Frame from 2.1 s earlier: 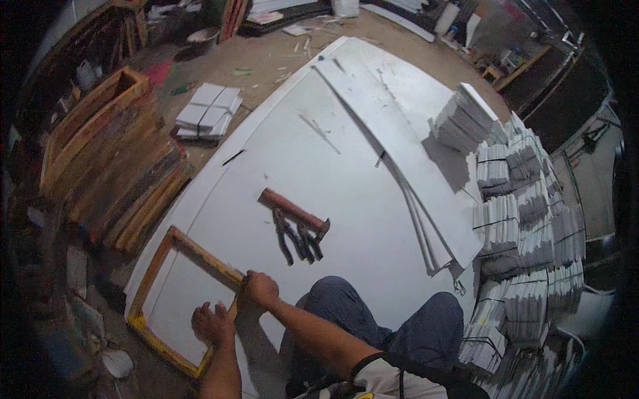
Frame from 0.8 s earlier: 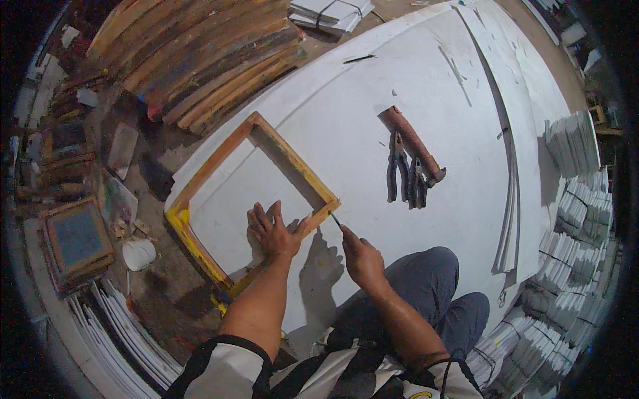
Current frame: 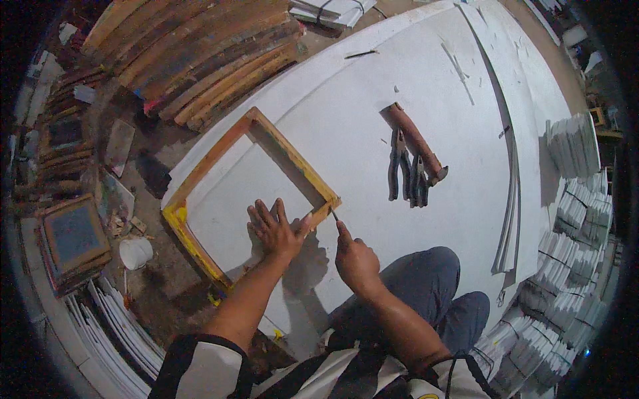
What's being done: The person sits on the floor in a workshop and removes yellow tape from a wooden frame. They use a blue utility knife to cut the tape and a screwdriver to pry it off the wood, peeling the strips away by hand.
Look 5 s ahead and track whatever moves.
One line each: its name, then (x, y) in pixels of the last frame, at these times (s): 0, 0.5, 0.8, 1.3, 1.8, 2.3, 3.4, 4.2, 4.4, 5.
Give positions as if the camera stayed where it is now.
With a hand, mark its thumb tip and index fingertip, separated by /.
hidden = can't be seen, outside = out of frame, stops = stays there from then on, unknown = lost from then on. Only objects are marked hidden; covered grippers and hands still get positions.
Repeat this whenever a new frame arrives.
screwdriver: (339, 224) (336, 228) (339, 239) (343, 239) (334, 230) (331, 231) (343, 228) (343, 227) (341, 224) (350, 220)
right hand: (341, 241)/(341, 224) (336, 238)/(338, 222) (341, 236)/(336, 225) (347, 239)/(339, 230) (339, 247)/(337, 229) (330, 248)/(331, 230) (344, 244)/(344, 232) (345, 240)/(346, 222) (340, 241)/(344, 223) (351, 231)/(350, 215)

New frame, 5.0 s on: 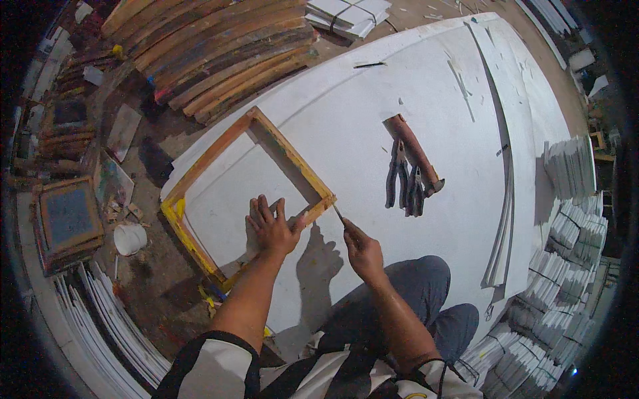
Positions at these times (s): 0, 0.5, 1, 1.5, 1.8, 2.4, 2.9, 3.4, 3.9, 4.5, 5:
right hand: (346, 234)/(346, 219) (352, 227)/(347, 213) (358, 225)/(349, 211) (357, 211)/(346, 209) (361, 228)/(355, 214) (356, 226)/(351, 214) (357, 227)/(350, 212) (357, 228)/(351, 215) (357, 228)/(352, 215) (357, 229)/(350, 215) (353, 231)/(346, 225)

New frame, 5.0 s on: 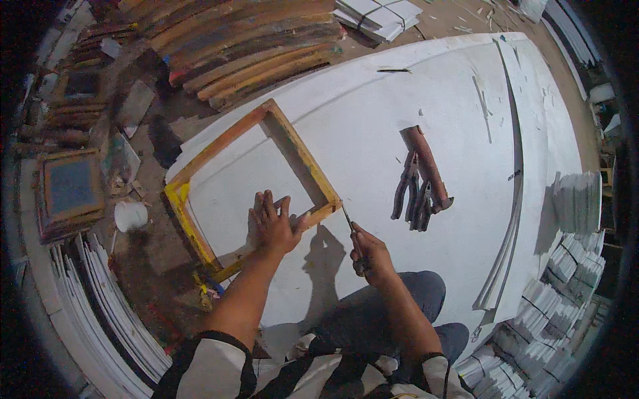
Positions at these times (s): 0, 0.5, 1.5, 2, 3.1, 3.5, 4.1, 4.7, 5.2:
screwdriver: (353, 233) (330, 233) (322, 237) (332, 236) (326, 239) (340, 232) (336, 232) (332, 229) (326, 244)
right hand: (356, 239)/(349, 231) (334, 249)/(334, 233) (324, 246)/(323, 232) (333, 252)/(336, 237) (332, 244)/(329, 233) (339, 245)/(342, 231) (336, 246)/(339, 233) (328, 240)/(335, 225) (329, 235)/(328, 224)

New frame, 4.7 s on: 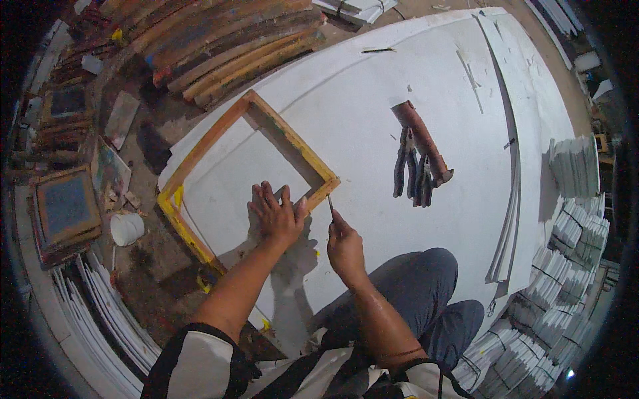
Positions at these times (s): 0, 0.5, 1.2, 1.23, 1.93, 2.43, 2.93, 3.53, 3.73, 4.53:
screwdriver: (333, 214) (329, 230) (333, 214) (336, 222) (336, 227) (327, 218) (325, 217) (320, 210) (321, 208) (367, 237)
left hand: (302, 204)/(283, 188) (300, 202)/(283, 187) (300, 203)/(282, 188) (300, 203)/(282, 189) (281, 212)/(274, 193) (289, 219)/(280, 199) (287, 219)/(278, 199) (288, 218)/(283, 201) (288, 218)/(286, 203) (291, 215)/(283, 197)
right hand: (331, 226)/(335, 210) (331, 221)/(328, 210) (338, 220)/(334, 211) (341, 219)/(334, 211) (338, 240)/(339, 221) (331, 235)/(330, 216) (330, 233)/(329, 214) (324, 228)/(322, 212) (323, 225)/(321, 207) (374, 238)/(364, 224)

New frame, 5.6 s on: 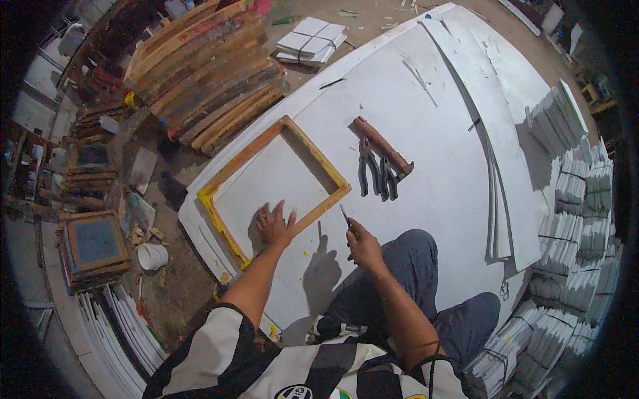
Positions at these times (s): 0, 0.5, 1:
screwdriver: (349, 225) (337, 223) (337, 223)

